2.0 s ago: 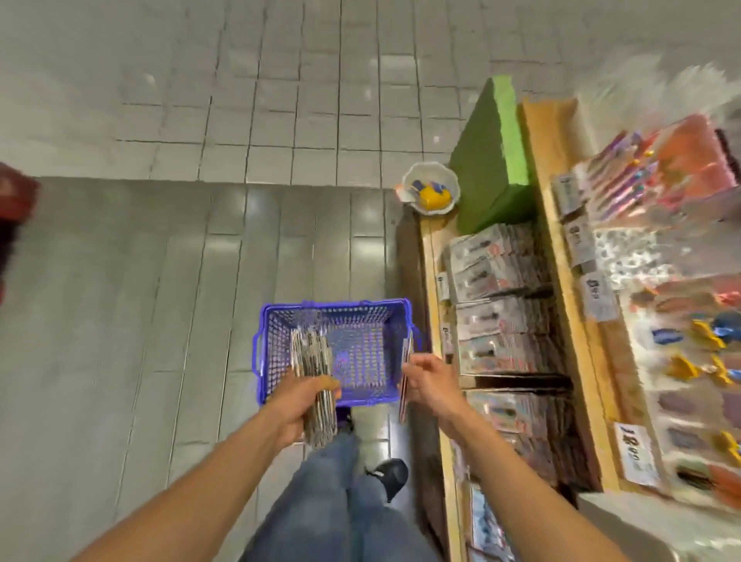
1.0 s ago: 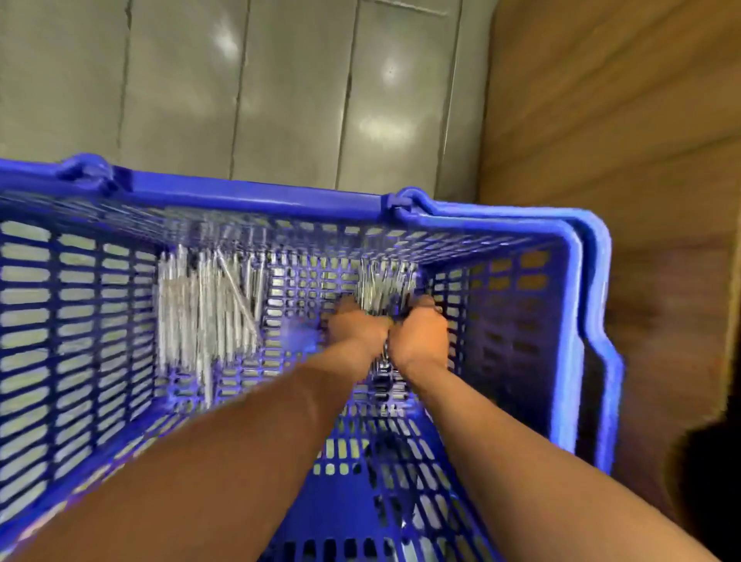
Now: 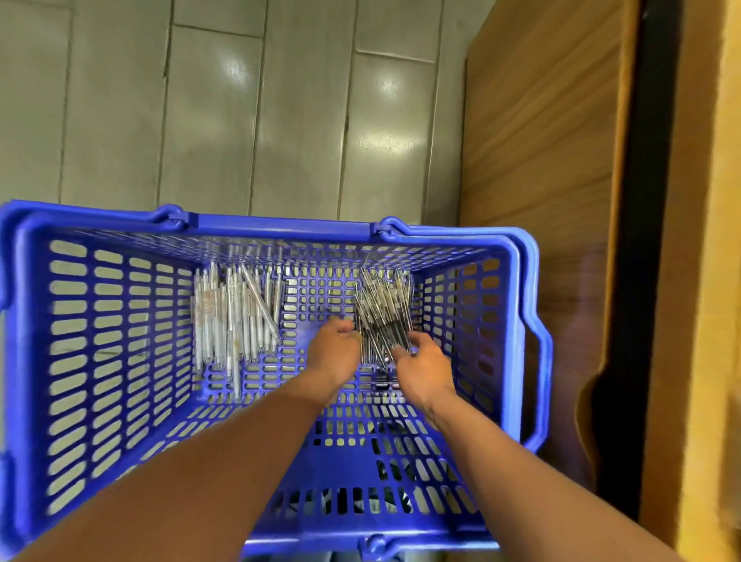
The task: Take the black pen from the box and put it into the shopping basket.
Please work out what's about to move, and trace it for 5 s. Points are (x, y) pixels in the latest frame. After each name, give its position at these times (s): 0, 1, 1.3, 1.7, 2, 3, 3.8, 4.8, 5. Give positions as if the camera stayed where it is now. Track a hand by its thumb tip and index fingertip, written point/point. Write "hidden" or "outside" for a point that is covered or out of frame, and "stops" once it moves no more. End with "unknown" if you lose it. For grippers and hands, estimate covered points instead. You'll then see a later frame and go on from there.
bundle of black pens: (383, 313) (424, 450) (424, 450) hidden hidden hidden hidden hidden hidden

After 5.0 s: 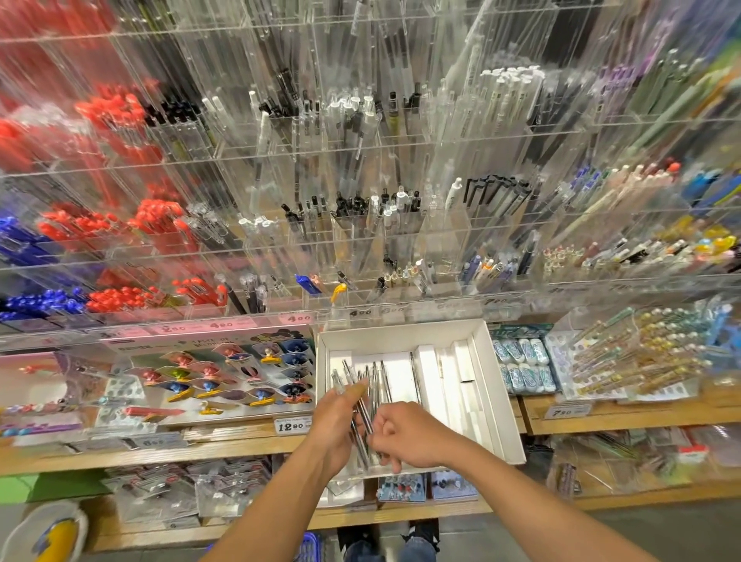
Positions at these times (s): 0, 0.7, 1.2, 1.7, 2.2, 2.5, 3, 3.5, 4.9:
thick bundle of black pens: (358, 417) (344, 428) (331, 429) (317, 438) (326, 445) (323, 451) (333, 448) (313, 446) (336, 441)
left hand: (365, 383)/(368, 388) (349, 392)/(356, 392) (346, 388)/(345, 397) (331, 398)/(332, 402) (339, 407)/(339, 411) (338, 411)/(338, 415) (359, 401)/(357, 413) (333, 411)/(328, 409) (358, 402)/(337, 402)
right hand: (367, 440)/(375, 442) (411, 424)/(411, 428) (334, 432)/(345, 448) (378, 415)/(375, 421) (361, 423)/(371, 433) (364, 427)/(366, 434) (336, 434)/(331, 428) (379, 413)/(375, 416) (336, 439)/(340, 431)

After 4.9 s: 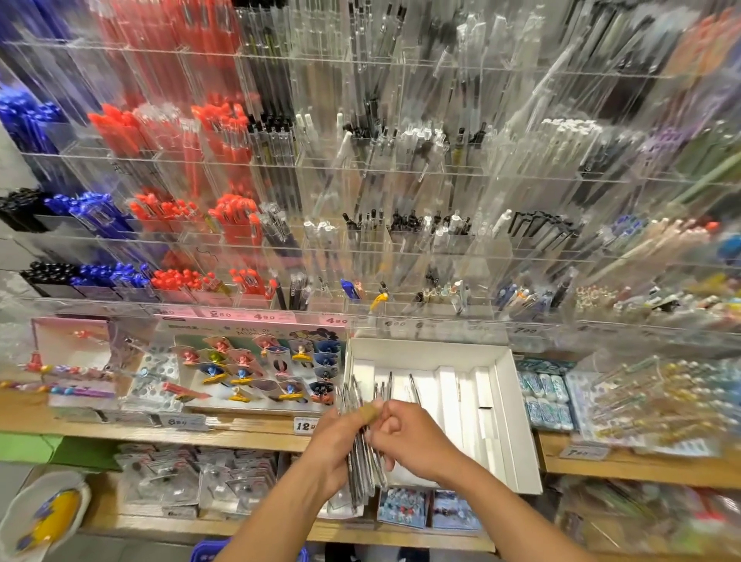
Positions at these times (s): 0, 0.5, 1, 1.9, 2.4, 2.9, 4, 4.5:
thick bundle of black pens: (360, 443) (345, 443) (353, 439) (346, 436) (352, 430) (336, 440) (335, 445) (325, 444)
left hand: (388, 406)/(361, 406) (366, 411)/(365, 414) (378, 403)/(369, 407) (364, 409)/(367, 407) (371, 395)/(374, 401) (361, 420)/(355, 414) (360, 420)/(357, 422) (344, 421)/(347, 419)
right hand: (363, 439)/(367, 432) (430, 427)/(427, 413) (371, 444)/(372, 430) (394, 431)/(393, 428) (371, 442)/(379, 434) (392, 418)/(397, 423) (357, 405)/(364, 414) (384, 420)/(391, 424)

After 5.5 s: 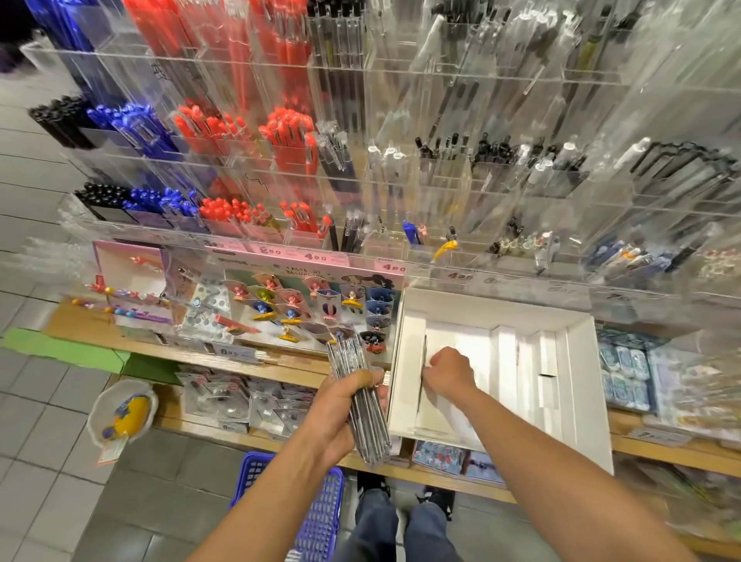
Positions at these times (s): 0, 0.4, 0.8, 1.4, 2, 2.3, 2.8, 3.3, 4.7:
thick bundle of black pens: (360, 399) (369, 397) (397, 393) (417, 390) (417, 390) (409, 393) (398, 397) (389, 401) (302, 534)
small bunch of white pens: hidden hidden hidden (485, 394) (485, 394) (485, 394) (484, 395) (463, 378) (391, 451)
left hand: (387, 381)/(383, 375) (393, 377)/(394, 375) (421, 367)/(430, 377) (443, 377)/(437, 361) (444, 376)/(438, 367) (434, 377)/(432, 370) (426, 382)/(421, 373) (417, 385)/(411, 377) (321, 498)/(328, 483)
right hand: (434, 379)/(434, 383) (435, 381)/(443, 382) (406, 388)/(409, 378) (526, 385)/(521, 389) (506, 369)/(522, 364) (522, 368)/(530, 361) (475, 399)/(479, 383) (456, 388)/(453, 390) (361, 415)/(362, 418)

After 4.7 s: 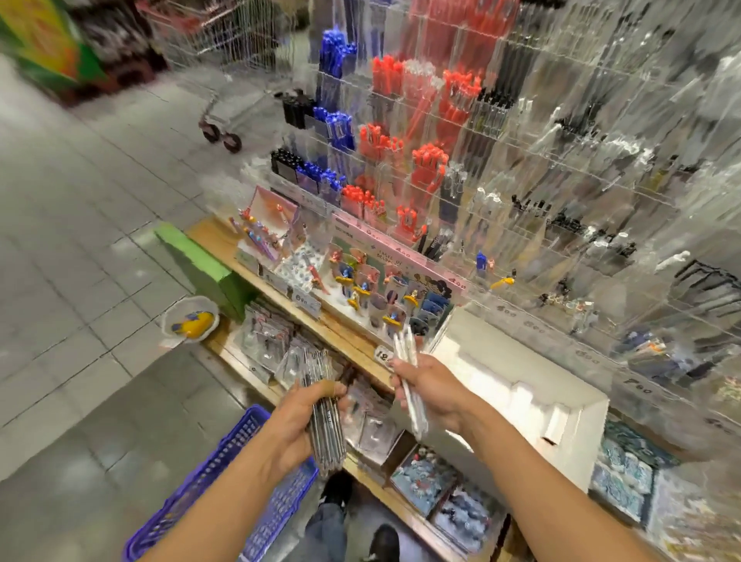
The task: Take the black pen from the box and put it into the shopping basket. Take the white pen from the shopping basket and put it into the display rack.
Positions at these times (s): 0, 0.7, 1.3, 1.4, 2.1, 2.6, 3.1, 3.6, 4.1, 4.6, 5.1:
blue shopping basket: (261, 479) (261, 479) (261, 479) (261, 479) (261, 479) (261, 479) (261, 479) (261, 479) (262, 515) (260, 515) (244, 530)
thick bundle of black pens: (322, 410) outside outside outside (223, 552) (264, 479) (269, 465) (264, 474) (264, 474) hidden hidden
small bunch of white pens: (410, 380) (215, 500) (218, 509) (225, 512) (217, 521) hidden hidden hidden hidden hidden hidden
left hand: (345, 393)/(349, 395) outside outside outside (220, 533)/(218, 535) (263, 468)/(258, 472) (276, 454)/(265, 456) (252, 483)/(254, 474) (181, 555)/(176, 551) outside outside
right hand: (391, 363)/(390, 368) (211, 495)/(207, 499) (218, 514)/(219, 513) (223, 517)/(227, 513) (234, 524)/(234, 517) (277, 480)/(274, 478) (280, 478)/(278, 476) (285, 450)/(282, 442) (281, 444)/(289, 423) (278, 443)/(291, 430) (260, 440)/(258, 444)

